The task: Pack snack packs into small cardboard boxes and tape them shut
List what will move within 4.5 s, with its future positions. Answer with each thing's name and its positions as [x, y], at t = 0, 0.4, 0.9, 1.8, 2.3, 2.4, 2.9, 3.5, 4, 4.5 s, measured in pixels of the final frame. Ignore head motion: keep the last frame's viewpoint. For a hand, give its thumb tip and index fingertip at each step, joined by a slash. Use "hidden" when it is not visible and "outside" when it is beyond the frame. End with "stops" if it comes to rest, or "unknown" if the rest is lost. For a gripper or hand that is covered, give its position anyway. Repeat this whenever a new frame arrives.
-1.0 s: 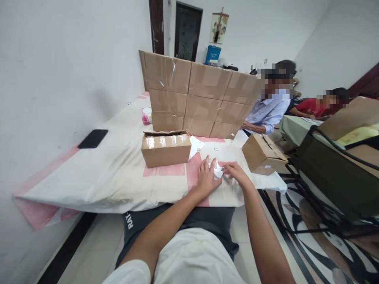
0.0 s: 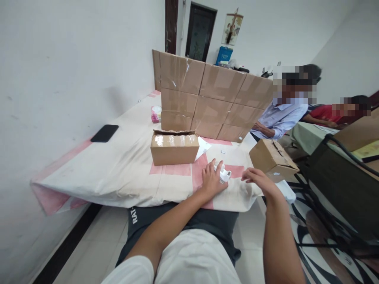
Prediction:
white tape dispenser: [223, 173] [224, 173] [225, 173] [223, 174] [220, 172] [220, 172] [220, 171] [227, 181] [221, 171] [223, 174]
strip of clear tape: hidden [248, 179] [242, 186] [239, 184] [240, 185] [238, 182] [240, 186] [231, 182] [215, 165] [182, 153]
left hand: [226, 181]/[222, 161] [226, 182]/[222, 162] [225, 182]/[223, 163] [226, 182]/[228, 169] [227, 182]/[233, 178] [228, 182]/[232, 178] [227, 185]/[228, 185] [232, 191]/[231, 172] [207, 171]/[211, 164] [176, 151]/[176, 152]
right hand: [244, 173]/[244, 177] [255, 181]/[261, 188] [249, 185]/[259, 191] [244, 186]/[253, 192] [243, 186]/[253, 193] [243, 186]/[253, 193] [243, 187]/[253, 194] [233, 181]/[244, 188] [215, 166]/[228, 170] [187, 152]/[201, 157]

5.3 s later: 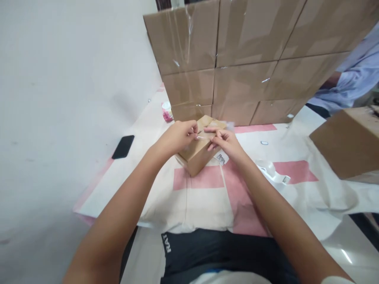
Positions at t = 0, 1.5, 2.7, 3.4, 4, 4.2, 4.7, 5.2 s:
small cardboard box: [200, 147] [212, 163] [214, 163] [215, 164] [216, 166] [217, 166] [218, 165] [214, 167]
strip of clear tape: [203, 137] [211, 147] [209, 151] [210, 152] [211, 153] [211, 153] [213, 152] hidden
left hand: [194, 136]/[196, 137] [205, 146]/[202, 143] [198, 149]/[192, 150] [199, 152]/[190, 155] [200, 155]/[191, 156] stops
right hand: [208, 137]/[223, 142] [218, 145]/[223, 147] [218, 147]/[222, 147] [220, 148]/[224, 147] [223, 150]/[228, 147] [223, 149]/[228, 147] [224, 147]/[226, 148] [226, 147]/[221, 154]

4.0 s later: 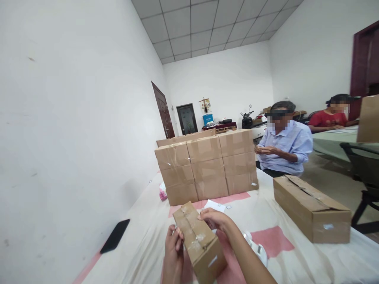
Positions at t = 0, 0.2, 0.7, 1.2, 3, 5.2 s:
right hand: [200, 221]/[205, 218] [200, 221]/[205, 218] [199, 218]/[203, 220] [202, 218]/[203, 227] [204, 225]/[212, 234] [206, 228]/[212, 234]

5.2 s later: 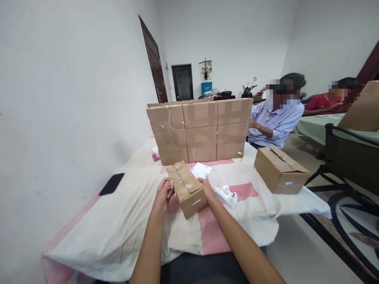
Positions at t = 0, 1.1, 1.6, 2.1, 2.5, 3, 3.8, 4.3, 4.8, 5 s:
small cardboard box: [187, 189] [188, 188] [188, 187] [188, 188] [186, 192] [183, 192] [173, 200] [170, 199] [170, 200] [174, 199]
left hand: [173, 181]/[170, 182] [174, 181]/[171, 184] [175, 183]/[175, 193] [175, 185]/[172, 194] [172, 189]/[172, 192] [174, 189]/[177, 182] [162, 199]/[160, 199] [153, 199]/[155, 200] [154, 198]/[154, 196] [164, 200]/[159, 191]

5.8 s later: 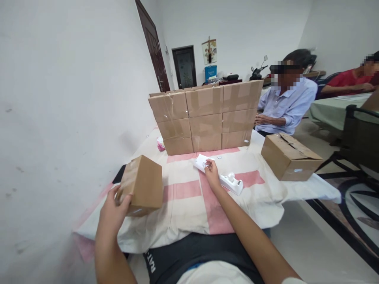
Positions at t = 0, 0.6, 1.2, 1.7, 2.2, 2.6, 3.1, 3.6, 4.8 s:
small cardboard box: [141, 185] [166, 185] [167, 175] [163, 177] [162, 178] stops
white label sheet: [203, 163] [203, 167] [207, 163] [201, 165] [202, 165] [200, 165] [184, 158] [192, 162] [192, 163]
small crumpled printed label: hidden hidden [194, 166] [195, 176] [201, 160] [208, 150] [201, 147] [214, 147] [215, 155]
left hand: [130, 192]/[122, 185] [164, 194]/[166, 177] [187, 176]/[186, 172] [176, 177]/[177, 172] unknown
right hand: [206, 168]/[206, 162] [204, 166]/[204, 164] [200, 173]/[198, 169] [194, 179]/[191, 175] [202, 159]/[200, 160] [205, 150]/[210, 148] [202, 145]/[206, 143] [215, 144]/[217, 144] [215, 151]/[219, 153]

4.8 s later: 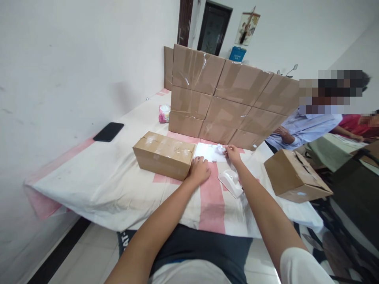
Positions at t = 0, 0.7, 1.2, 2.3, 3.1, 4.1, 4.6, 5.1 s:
white label sheet: [210, 153] [210, 153] [210, 154] [217, 150] [211, 148] [216, 150] [214, 150] [213, 152]
small crumpled printed label: [221, 149] [222, 151] [216, 153] [207, 156] [203, 159] stops
left hand: [209, 168]/[207, 166] [209, 168]/[208, 166] [208, 167]/[210, 165] [201, 160]/[203, 162] [201, 163]/[204, 158] [197, 156]/[200, 154] [200, 155]/[201, 154] [202, 159]/[205, 154]
right hand: [224, 145]/[226, 148] [229, 148]/[229, 150] [220, 143]/[221, 143] [210, 154]/[208, 156] [209, 158]/[206, 156] [208, 157]/[207, 154] [206, 155]/[205, 159] [206, 154]/[205, 158]

